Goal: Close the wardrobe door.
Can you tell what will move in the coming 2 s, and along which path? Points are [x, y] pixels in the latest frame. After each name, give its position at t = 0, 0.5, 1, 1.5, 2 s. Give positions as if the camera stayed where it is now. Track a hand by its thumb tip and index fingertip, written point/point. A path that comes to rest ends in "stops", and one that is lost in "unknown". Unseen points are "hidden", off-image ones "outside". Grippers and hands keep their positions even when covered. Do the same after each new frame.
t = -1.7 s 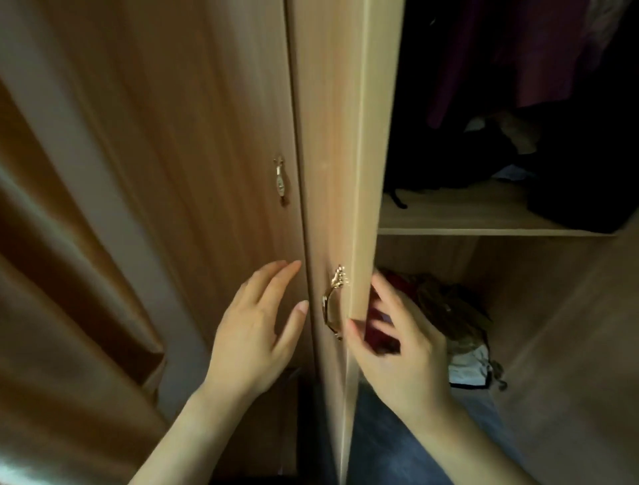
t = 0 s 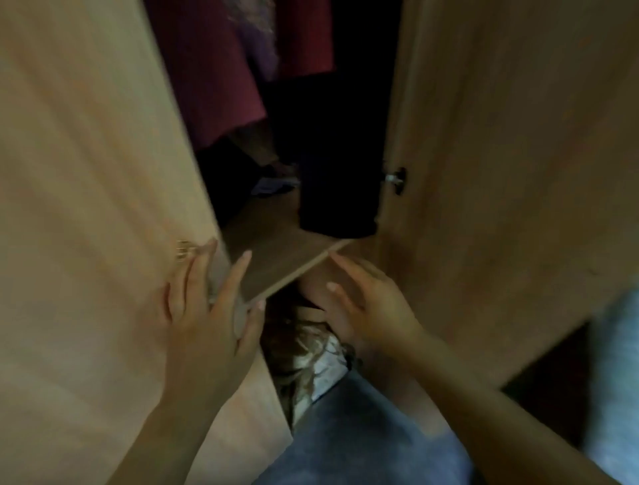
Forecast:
light wooden wardrobe door with brass handle: [105, 250] [289, 384] stops
light wooden wardrobe door with brass handle: [509, 190] [509, 190] [531, 182] [424, 224] [332, 185]
left hand: [260, 296]/[248, 251] [541, 328]/[515, 291] [608, 331]/[577, 291] [508, 356]/[475, 322] [298, 289]/[250, 244]
right hand: [326, 284]/[330, 252] outside outside [539, 324]/[528, 280] [325, 268]/[344, 193]

